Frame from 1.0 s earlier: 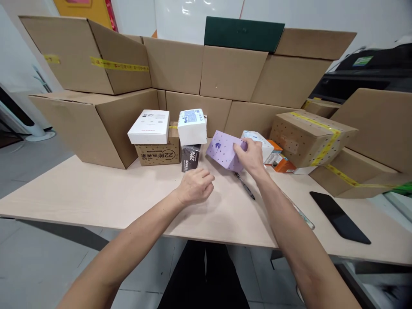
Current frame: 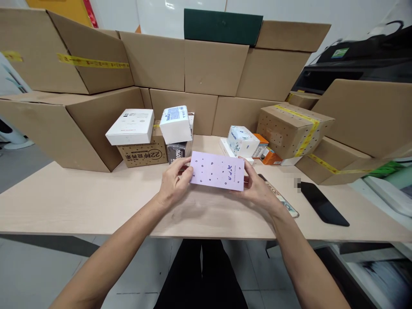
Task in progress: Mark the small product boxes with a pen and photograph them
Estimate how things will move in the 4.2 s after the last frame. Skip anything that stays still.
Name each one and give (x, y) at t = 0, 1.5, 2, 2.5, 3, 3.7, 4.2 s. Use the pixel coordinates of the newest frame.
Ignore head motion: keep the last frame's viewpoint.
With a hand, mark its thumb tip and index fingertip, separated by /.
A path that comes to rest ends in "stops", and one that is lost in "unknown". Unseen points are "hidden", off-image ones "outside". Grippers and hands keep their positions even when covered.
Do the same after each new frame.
purple patterned box: (218, 171) (216, 178) (214, 180) stops
black pen: (231, 184) (231, 184) hidden hidden hidden (240, 159) (240, 160)
left hand: (190, 167)/(194, 161) (195, 186)/(188, 195) (192, 169)/(187, 174) (195, 187)/(197, 178) (204, 193)/(202, 184) (210, 194)/(207, 184) (210, 195)/(207, 184)
right hand: (230, 192)/(236, 157) (248, 177)/(243, 163) (240, 173)/(227, 165) (244, 177)/(237, 176) (234, 188)/(234, 186) (226, 158)/(229, 161) (224, 161)/(226, 167)

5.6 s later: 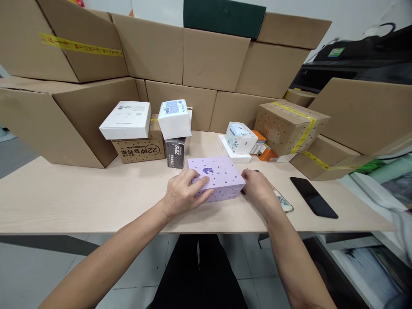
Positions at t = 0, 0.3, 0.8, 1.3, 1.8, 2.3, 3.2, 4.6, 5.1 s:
purple patterned box: (215, 179) (216, 179) (216, 180) (204, 176) (198, 173) (206, 176) (205, 164) (206, 139) (206, 139)
smartphone in a patterned case: (281, 199) (265, 191) (281, 186) (242, 212) (222, 202) (239, 199) (268, 184) (283, 189) (283, 189)
floral Manhua tissue pack: (241, 137) (241, 137) (241, 137) (241, 137) (241, 137) (241, 137) (241, 137) (233, 143) (213, 169)
left hand: (210, 188)/(207, 179) (209, 188)/(208, 179) (210, 188)/(207, 179) (208, 189)/(208, 180) (205, 189)/(202, 187) (208, 190)/(206, 181) (209, 188)/(211, 167) (195, 165)/(199, 157) (190, 157)/(195, 166)
right hand: (244, 175)/(246, 180) (258, 188)/(266, 180) (277, 177)/(273, 171) (250, 180)/(223, 178) (238, 176)/(215, 174) (255, 176)/(225, 172) (255, 184)/(258, 182) (244, 154)/(248, 138) (233, 163)/(229, 161)

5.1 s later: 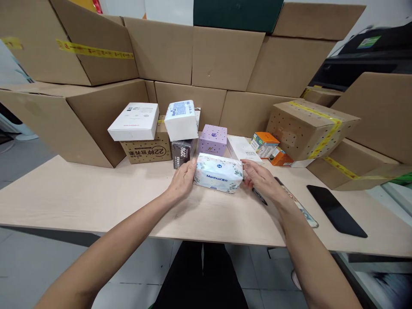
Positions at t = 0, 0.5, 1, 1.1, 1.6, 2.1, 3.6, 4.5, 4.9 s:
black pen: (257, 195) (257, 195) (257, 195) (257, 195) (256, 192) (276, 150) (242, 152) (251, 187) (251, 187)
smartphone in a patterned case: (299, 205) (299, 205) (299, 205) (299, 205) (299, 205) (299, 205) (299, 205) (299, 205) (276, 197)
left hand: (195, 160)/(200, 169) (200, 167)/(202, 166) (201, 168)/(203, 160) (201, 171)/(201, 157) (208, 178)/(209, 166) (212, 181)/(216, 173) stops
right hand: (241, 167)/(237, 164) (237, 173)/(233, 162) (238, 168)/(233, 165) (241, 166)/(237, 162) (245, 183)/(252, 185) (267, 144)/(261, 146) (229, 150)/(229, 157) (259, 174)/(265, 180) (272, 195)/(281, 191)

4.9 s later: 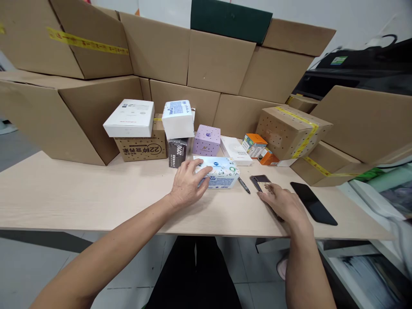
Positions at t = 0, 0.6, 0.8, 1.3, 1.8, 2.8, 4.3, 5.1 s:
smartphone in a patterned case: (266, 190) (293, 192) (273, 203) hidden hidden hidden (283, 195) (271, 187)
floral Manhua tissue pack: (216, 173) (216, 172) (215, 173) (204, 167) (200, 166) (203, 166) (216, 173) (214, 159)
left hand: (206, 178)/(210, 169) (206, 177)/(210, 168) (206, 177)/(210, 168) (205, 180)/(209, 171) (201, 183)/(209, 172) (203, 180)/(209, 170) (207, 181)/(211, 168) (214, 169)/(216, 163)
right hand: (261, 191)/(269, 188) (302, 177)/(273, 167) (274, 177)/(248, 167) (239, 175)/(213, 170) (232, 175)/(208, 172) (234, 176)/(214, 168) (291, 179)/(273, 172) (258, 187)/(260, 180)

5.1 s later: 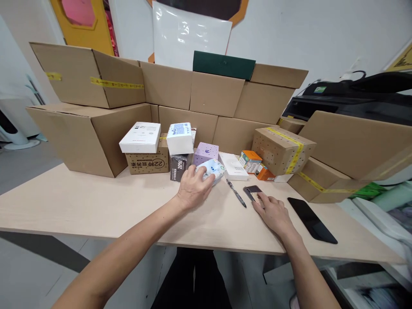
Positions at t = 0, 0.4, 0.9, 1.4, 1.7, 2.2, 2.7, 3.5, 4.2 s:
smartphone in a patterned case: (257, 197) (270, 205) stops
floral Manhua tissue pack: (211, 173) (215, 139) (209, 142) stops
flat white box: (234, 167) (234, 167) (231, 164) (233, 171) (223, 178) (216, 189) (209, 194) (215, 188) (211, 193)
left hand: (211, 182)/(214, 176) (222, 144)/(221, 142) (213, 187)/(215, 182) (201, 174)/(198, 165) (199, 169)/(196, 167) (191, 187)/(196, 175) (195, 188)/(193, 169) (192, 188)/(195, 169) (193, 187)/(191, 188)
right hand: (255, 201)/(259, 195) (253, 198)/(259, 192) (228, 170)/(238, 166) (262, 179)/(250, 175) (255, 179)/(235, 180) (240, 200)/(232, 187) (232, 222)/(225, 188) (235, 196)/(237, 180) (239, 194)/(236, 196)

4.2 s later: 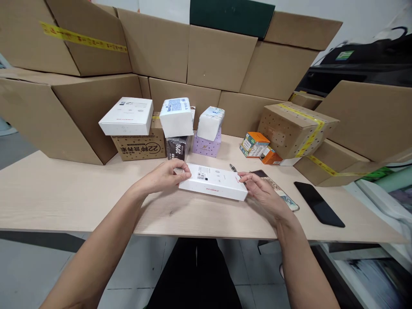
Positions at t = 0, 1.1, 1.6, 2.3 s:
black pen: (234, 169) (267, 152) (244, 170) (242, 169)
left hand: (192, 174)/(190, 176) (210, 203)/(213, 186) (216, 205)/(218, 186) (216, 205)/(218, 187)
right hand: (245, 182)/(241, 183) (253, 152)/(255, 154) (226, 166)/(228, 172) (225, 166)/(228, 174)

